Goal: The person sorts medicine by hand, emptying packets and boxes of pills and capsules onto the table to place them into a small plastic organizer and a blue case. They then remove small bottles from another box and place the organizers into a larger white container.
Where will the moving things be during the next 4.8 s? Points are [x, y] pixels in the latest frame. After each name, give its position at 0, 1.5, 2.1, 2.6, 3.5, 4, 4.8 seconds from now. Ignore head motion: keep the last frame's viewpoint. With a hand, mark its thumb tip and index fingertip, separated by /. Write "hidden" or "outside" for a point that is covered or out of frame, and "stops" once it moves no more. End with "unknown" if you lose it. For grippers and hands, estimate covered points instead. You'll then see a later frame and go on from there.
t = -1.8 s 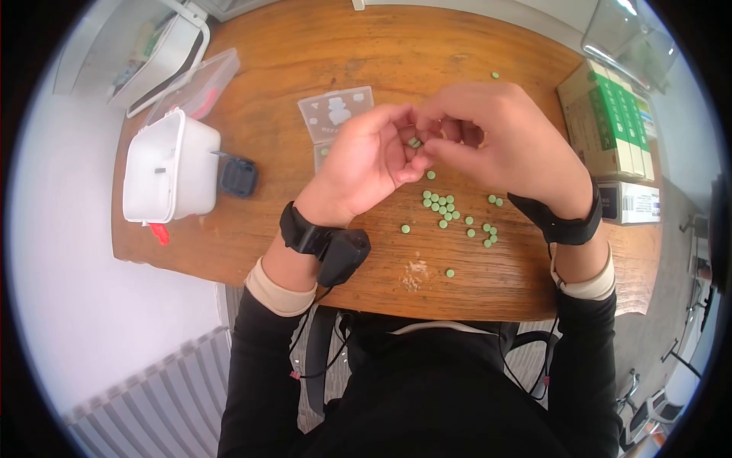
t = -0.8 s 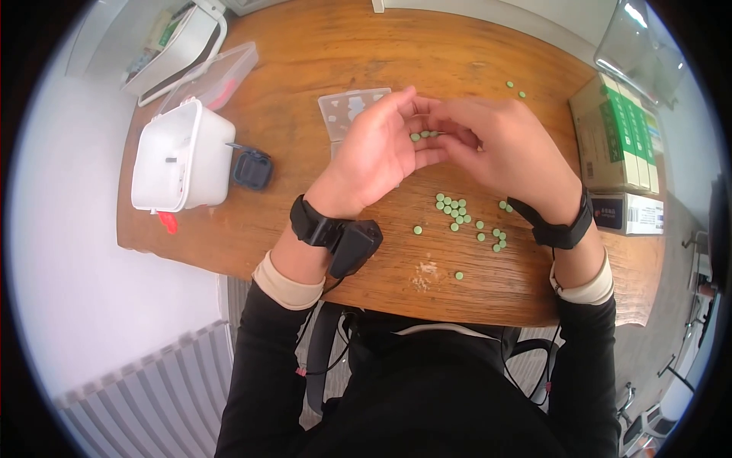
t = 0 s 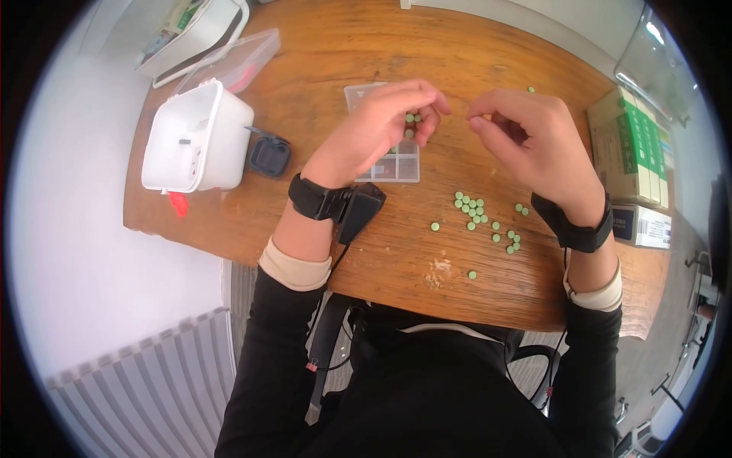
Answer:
few round green pills: hidden hidden [465, 138] [454, 133] [442, 123] [454, 134] [403, 134]
left hand: [423, 88]/[445, 111] [478, 136]/[479, 149] [459, 101]/[496, 131] [448, 96]/[474, 110] [428, 83]/[460, 102] [439, 88]/[475, 110] [422, 85]/[439, 116]
right hand: [481, 126]/[479, 115] [490, 172]/[486, 166] [501, 135]/[499, 126] [497, 172]/[500, 167] [472, 195]/[469, 189] [484, 150]/[483, 143] [489, 127]/[487, 119]

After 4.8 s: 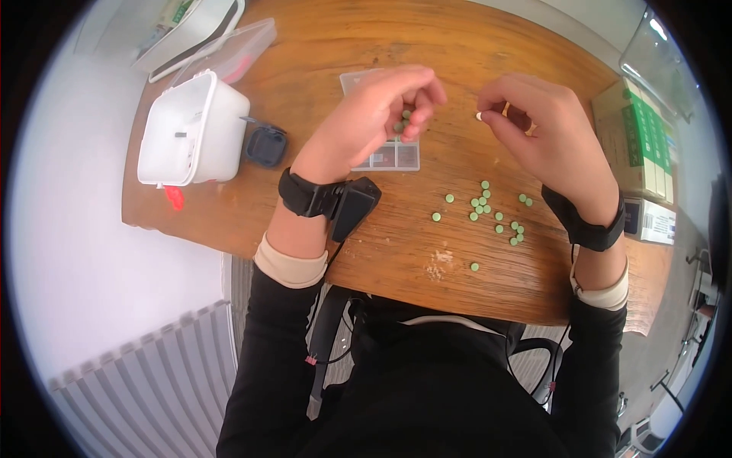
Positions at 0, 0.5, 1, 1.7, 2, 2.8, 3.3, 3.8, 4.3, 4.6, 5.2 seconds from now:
few round green pills: [403, 120] [407, 141] [408, 157] stops
few round green pills: hidden hidden hidden hidden hidden [443, 110] [455, 121] [455, 125] [454, 126] [460, 133] [391, 103]
left hand: [423, 70]/[440, 102] [442, 97]/[445, 131] [430, 80]/[432, 109] [438, 67]/[480, 98] [419, 56]/[466, 86] [422, 67]/[459, 89] [433, 68]/[480, 97] [428, 68]/[474, 92] [429, 71]/[474, 91] [439, 77]/[484, 102] [401, 64]/[429, 87]
right hand: [493, 114]/[491, 106] [494, 113]/[492, 104] [470, 195]/[466, 183] [465, 198]/[459, 185] [449, 223]/[441, 215] [468, 209]/[466, 195] [471, 208]/[466, 198] [505, 174]/[505, 161] [497, 194]/[494, 187] [503, 178]/[504, 175] [507, 125]/[505, 119]

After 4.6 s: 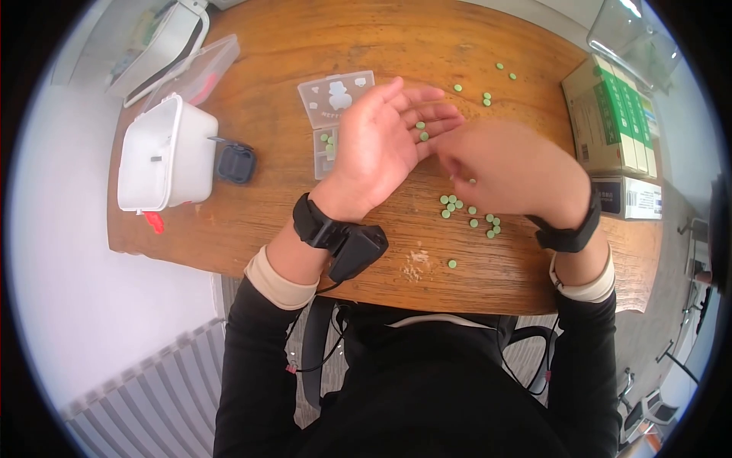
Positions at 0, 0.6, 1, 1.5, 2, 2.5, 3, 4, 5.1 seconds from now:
few round green pills: [422, 131] [347, 109] hidden hidden hidden hidden hidden [346, 160] [346, 160]
left hand: [393, 76]/[443, 96] [349, 69]/[380, 88] [366, 110]/[378, 129] [366, 114]/[373, 133] [439, 202]/[442, 184] [442, 196]/[443, 187] [428, 167]/[436, 160] [442, 219]/[451, 209] [436, 118]/[468, 130]
right hand: [470, 171]/[471, 167] [466, 117]/[464, 110] [461, 116]/[460, 111] [462, 120]/[462, 114] [520, 163]/[520, 155] [499, 188]/[499, 178] [469, 217]/[472, 206] [488, 184]/[483, 182] [492, 187]/[492, 181]

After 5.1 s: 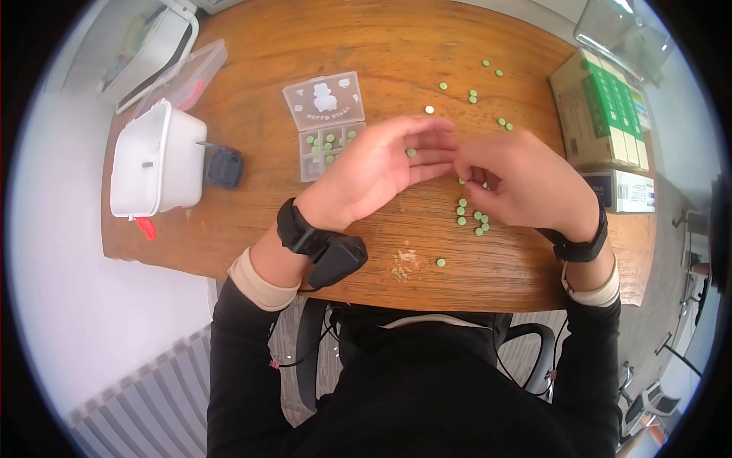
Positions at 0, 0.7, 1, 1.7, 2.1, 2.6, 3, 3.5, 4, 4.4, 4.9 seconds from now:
clear plastic pill organizer: [328, 125] [328, 125] [328, 125] [328, 125] [328, 125] [324, 125] [285, 94] [277, 92] stops
dark blue pill case: [223, 165] [223, 165] [223, 165] [223, 165] [223, 165] [232, 187] [291, 229] [378, 192] [398, 195] stops
few round green pills: [412, 152] [291, 148] [299, 148] [309, 165] [309, 165] hidden hidden hidden hidden hidden hidden
left hand: [419, 116]/[452, 128] [279, 116]/[300, 128] [279, 125]/[304, 130] [257, 132]/[271, 132] [220, 144]/[221, 123] [217, 170]/[221, 159] [275, 207]/[284, 196] [382, 161]/[384, 151] [400, 165]/[397, 136] [380, 133]/[373, 116] [339, 87]/[342, 74]
right hand: [478, 184]/[478, 178] [460, 165]/[463, 161] [459, 166]/[461, 162] [462, 170]/[463, 164] [461, 183]/[463, 176] [367, 186]/[354, 171] [325, 135]/[306, 121] [441, 78]/[432, 67] [501, 125]/[496, 116] [475, 120]/[471, 109] [456, 152]/[454, 145]

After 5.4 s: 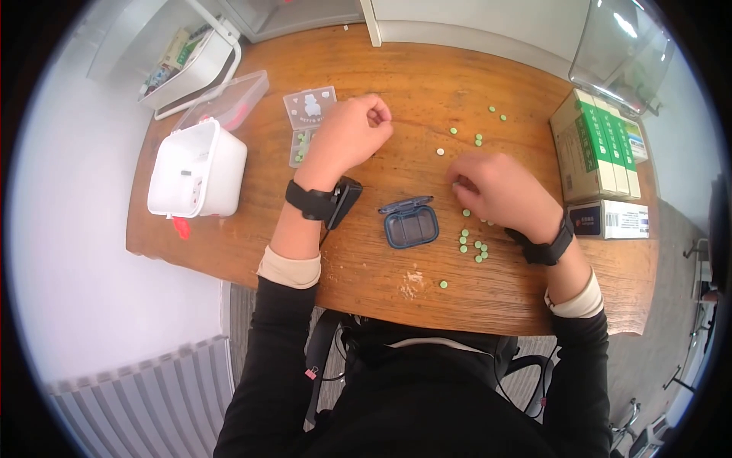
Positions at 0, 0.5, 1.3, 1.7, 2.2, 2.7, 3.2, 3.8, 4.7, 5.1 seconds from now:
dark blue pill case: [409, 222] [409, 222] [409, 222] [409, 222] [409, 222] [409, 222] [409, 222] [409, 222] [395, 199] [400, 194]
few round green pills: [392, 134] [416, 149] [413, 143] [408, 144] [404, 166] [398, 193] [393, 222] [393, 222] [383, 203] [384, 202]
round green pill: [445, 167] [436, 147] hidden hidden hidden hidden hidden hidden hidden hidden
left hand: [382, 121]/[386, 122] [406, 116]/[435, 123] [406, 116]/[435, 127] [400, 114]/[420, 124] [376, 192]/[388, 219] [380, 196]/[404, 209] [438, 303]/[438, 291] [408, 268]/[410, 265] [381, 226]/[371, 217] [408, 227]/[400, 214]
right hand: [464, 185]/[459, 180] [447, 150]/[439, 137] [457, 129]/[455, 128] [428, 129]/[424, 119] [443, 114]/[441, 106] [447, 123]/[443, 114] [479, 109]/[475, 100] [477, 151]/[474, 141] [454, 282]/[450, 277] [484, 250]/[482, 241]

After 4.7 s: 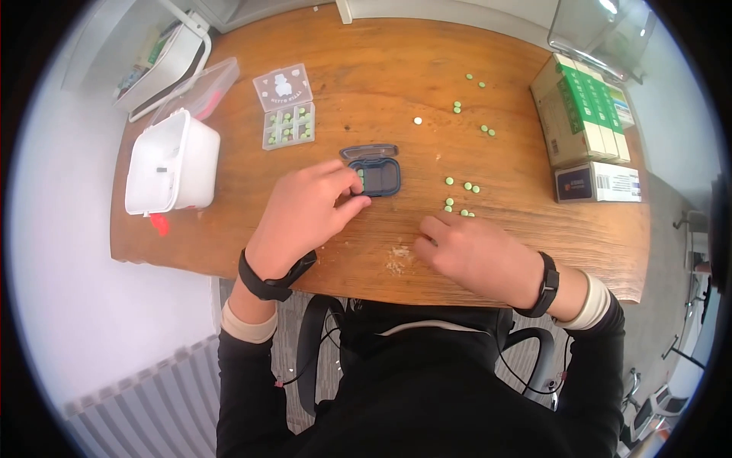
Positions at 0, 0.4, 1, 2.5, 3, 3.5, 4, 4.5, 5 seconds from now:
round green pill: hidden hidden [488, 169] [447, 154] [447, 159] [434, 153] [423, 152] [426, 158] hidden
left hand: [360, 201]/[349, 191] [389, 197]/[378, 184] [447, 185]/[443, 178] [451, 129]/[467, 148] [447, 125]/[472, 143] [444, 129]/[453, 149] [427, 118]/[455, 129] [418, 115]/[455, 128] [405, 110]/[451, 126]
right hand: [442, 254]/[438, 249] [472, 217]/[468, 208] [493, 177]/[485, 152] [480, 192]/[477, 178] [478, 168]/[479, 156] [467, 213]/[467, 196] [460, 210]/[464, 202] [449, 170]/[444, 156] [439, 175]/[436, 164]

